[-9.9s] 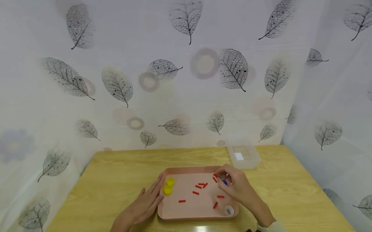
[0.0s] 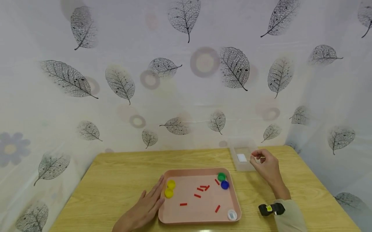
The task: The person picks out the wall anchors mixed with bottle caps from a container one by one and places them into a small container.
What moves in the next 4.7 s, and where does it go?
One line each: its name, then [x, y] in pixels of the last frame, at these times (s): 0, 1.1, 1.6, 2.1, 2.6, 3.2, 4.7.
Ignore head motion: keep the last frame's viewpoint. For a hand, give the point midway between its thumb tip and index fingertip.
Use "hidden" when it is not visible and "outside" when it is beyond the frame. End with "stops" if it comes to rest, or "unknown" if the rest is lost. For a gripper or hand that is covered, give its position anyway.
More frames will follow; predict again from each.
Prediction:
red wall anchor: [217, 209] [217, 209] [217, 209] [217, 209] [217, 209] [218, 203] [216, 196]
right hand: [254, 156] [247, 159] [240, 170] [233, 186] [223, 200] [216, 207] [214, 199]

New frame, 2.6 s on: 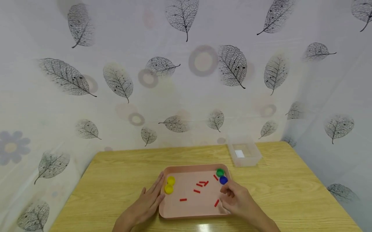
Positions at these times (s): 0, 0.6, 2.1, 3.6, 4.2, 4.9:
red wall anchor: [217, 203] [215, 201] [212, 193] [230, 156] [237, 148] [247, 150]
right hand: [221, 197] [214, 204] [212, 196] [231, 159] [239, 150] [248, 152]

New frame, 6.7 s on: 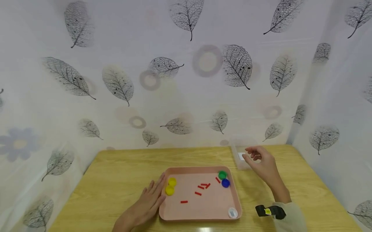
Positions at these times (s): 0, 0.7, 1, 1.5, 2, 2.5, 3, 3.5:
right hand: [245, 153] [210, 170] [199, 179] [189, 191] [186, 200] [185, 206] [186, 209] [187, 210]

